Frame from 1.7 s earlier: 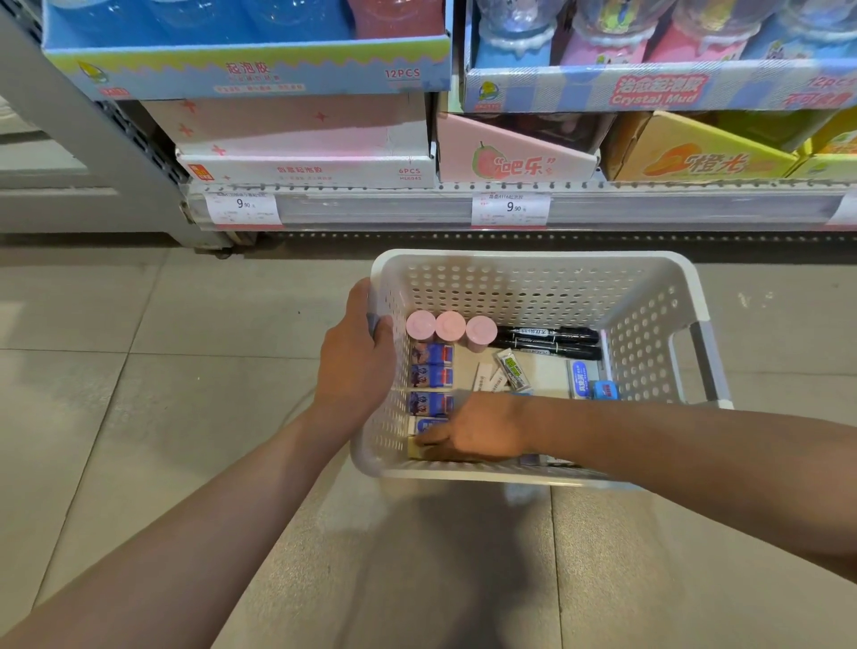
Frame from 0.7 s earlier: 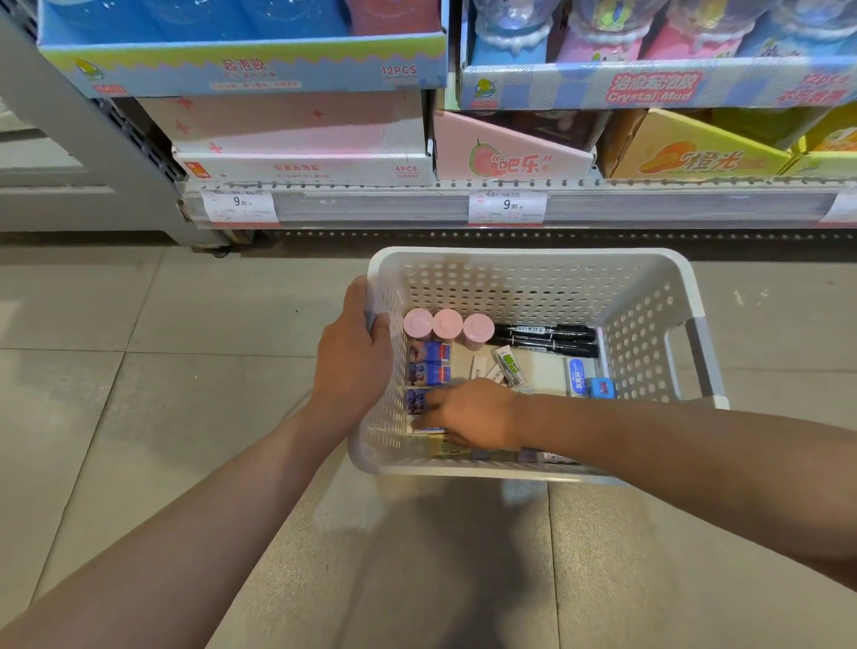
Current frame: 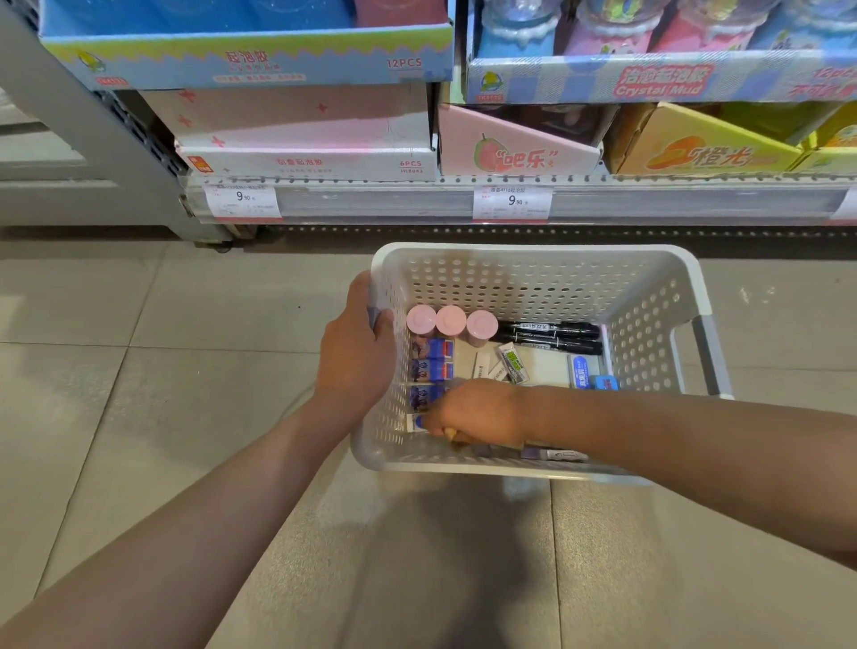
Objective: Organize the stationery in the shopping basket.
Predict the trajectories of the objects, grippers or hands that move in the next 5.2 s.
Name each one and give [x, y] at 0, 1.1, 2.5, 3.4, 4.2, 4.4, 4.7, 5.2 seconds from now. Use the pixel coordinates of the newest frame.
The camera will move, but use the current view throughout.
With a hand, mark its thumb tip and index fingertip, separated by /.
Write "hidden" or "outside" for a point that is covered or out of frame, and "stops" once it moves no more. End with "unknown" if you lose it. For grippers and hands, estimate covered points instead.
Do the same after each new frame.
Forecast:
white eraser with blue oval label: [420, 423] [432, 444] stops
right hand: [451, 431]/[434, 424] [539, 408]/[539, 388] [445, 407]/[407, 400] [449, 410]/[413, 411] [459, 412]/[461, 412] [455, 411]/[458, 407] [453, 409]/[455, 403] [452, 418]/[450, 423]

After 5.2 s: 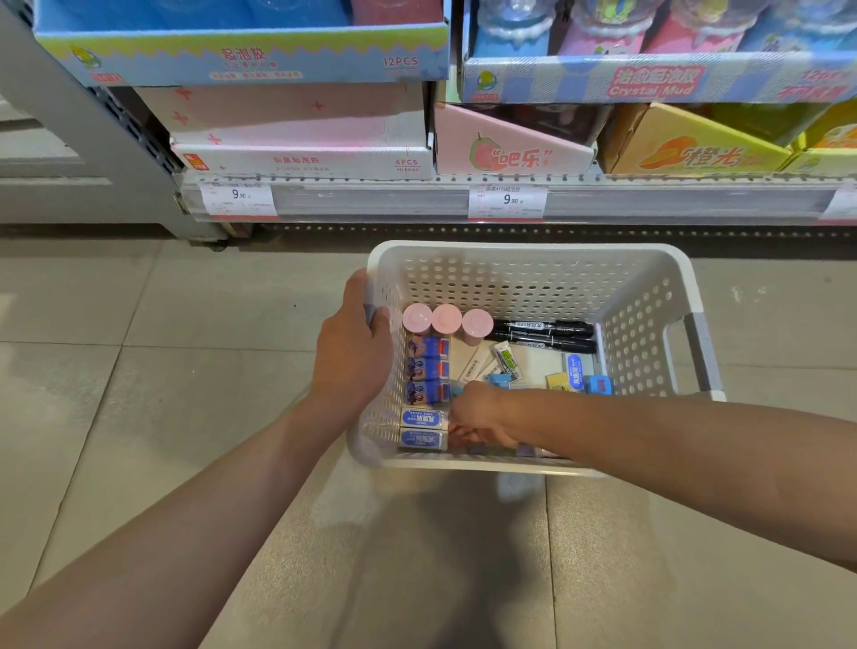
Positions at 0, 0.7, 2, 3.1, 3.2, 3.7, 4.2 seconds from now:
right hand: [448, 416]/[446, 420] [569, 356]/[577, 357] [441, 401]/[446, 411] [461, 406]/[453, 412] [490, 398]/[488, 402] [591, 418]/[565, 397] [583, 426]/[574, 396]

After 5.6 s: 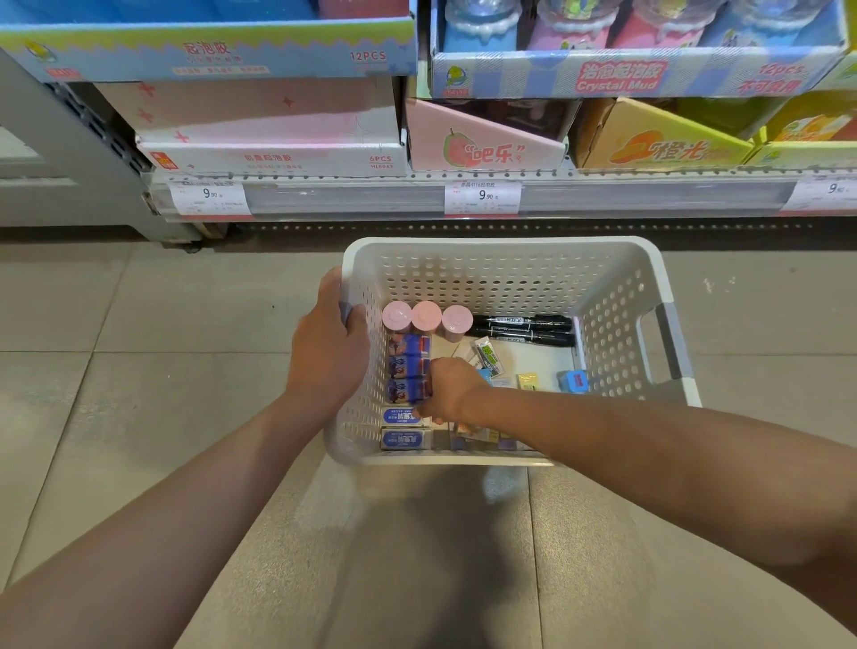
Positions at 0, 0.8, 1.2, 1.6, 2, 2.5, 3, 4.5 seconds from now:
orange and white eraser: hidden hidden [473, 361] hidden hidden hidden [449, 439] [452, 439]
right hand: [415, 408]/[422, 389] [482, 427]/[448, 420] [480, 374]/[451, 357] [476, 387]/[479, 394] [483, 425]/[456, 419] [478, 404]/[464, 404] [463, 432]/[453, 425] [527, 403]/[508, 386]

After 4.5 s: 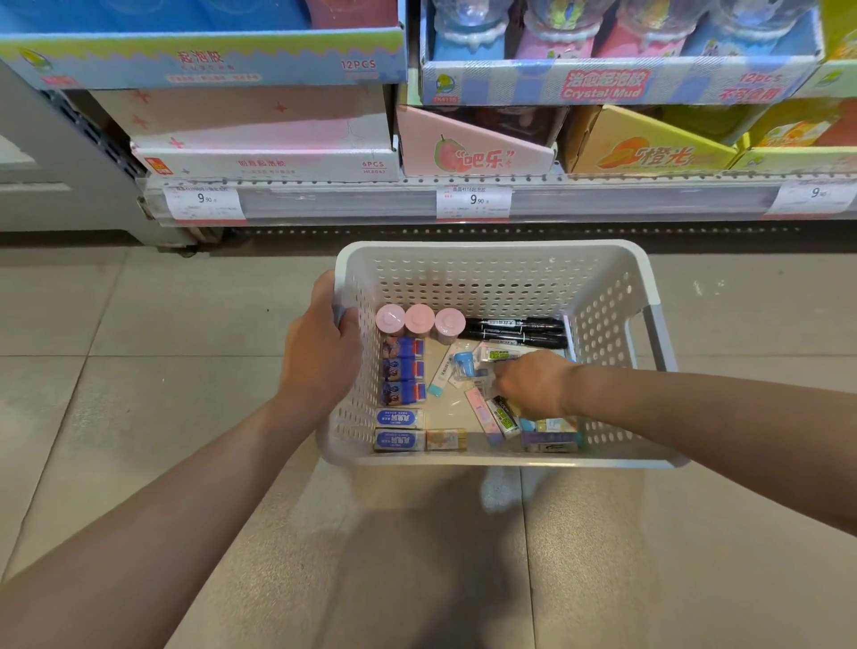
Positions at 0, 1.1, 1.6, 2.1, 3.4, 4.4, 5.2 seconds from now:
yellow-orange wrapped eraser: [545, 377] [545, 377] [545, 377] [541, 375] [462, 395] [444, 418] [445, 418]
right hand: [519, 405]/[501, 388] [455, 417]/[439, 397] [460, 420]/[442, 400] [558, 366]/[536, 354] [460, 376]/[460, 382] [461, 423]/[457, 412] [547, 424]/[530, 405]

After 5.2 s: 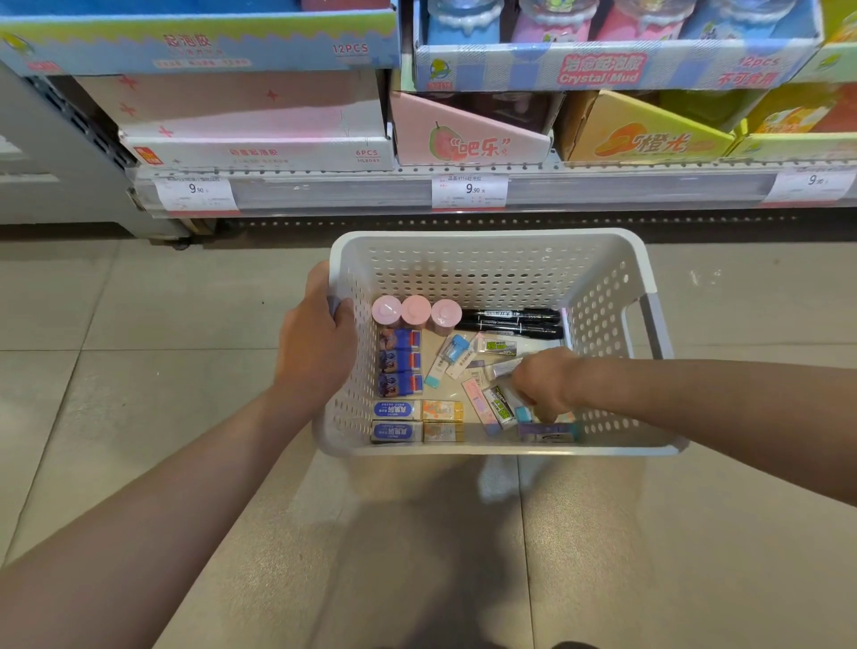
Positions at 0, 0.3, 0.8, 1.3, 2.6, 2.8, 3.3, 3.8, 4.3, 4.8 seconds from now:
green, black and white eraser: [499, 405] [499, 405] hidden hidden hidden hidden hidden [448, 374] [439, 386] [440, 390]
long white eraser with teal end: [441, 361] [441, 361] [441, 361] [441, 361] [441, 361] [439, 364] hidden hidden hidden [498, 370]
small light blue eraser: [457, 348] [457, 348] [457, 348] [457, 348] [457, 348] [457, 348] [483, 348] stops
right hand: [543, 414]/[527, 396] [534, 408]/[527, 396] [469, 423]/[467, 419] [452, 428]/[466, 416] [490, 409]/[473, 364] [472, 404]/[433, 352] [508, 399]/[462, 356] [460, 383]/[460, 370] [460, 376]/[443, 375] [518, 320]/[509, 330]

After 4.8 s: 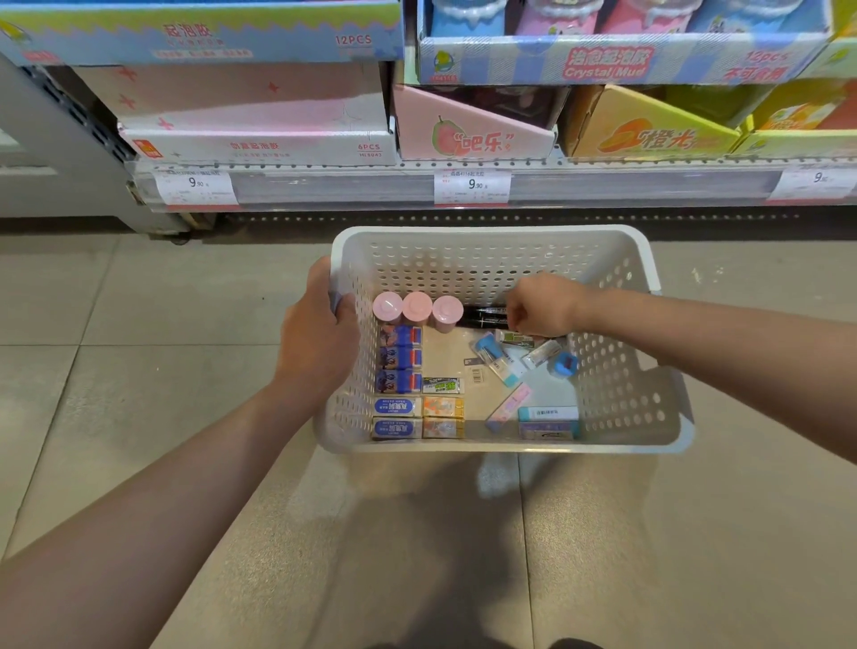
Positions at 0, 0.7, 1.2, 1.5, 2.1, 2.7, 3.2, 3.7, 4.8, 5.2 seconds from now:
green, black and white eraser: [514, 339] [479, 342] [459, 345] [449, 346] [439, 369] stops
green, black and white eraser: [541, 353] [541, 353] [541, 353] [541, 353] [541, 353] [541, 353] hidden hidden [438, 356] [440, 357]
right hand: [520, 317]/[511, 327] [516, 327]/[500, 322] [484, 332]/[484, 315] [448, 336]/[468, 333] [461, 354]/[459, 350] [455, 376]/[448, 359] [462, 350]/[450, 339] [537, 356]/[528, 353] [459, 365]/[447, 349] [468, 354]/[451, 347]

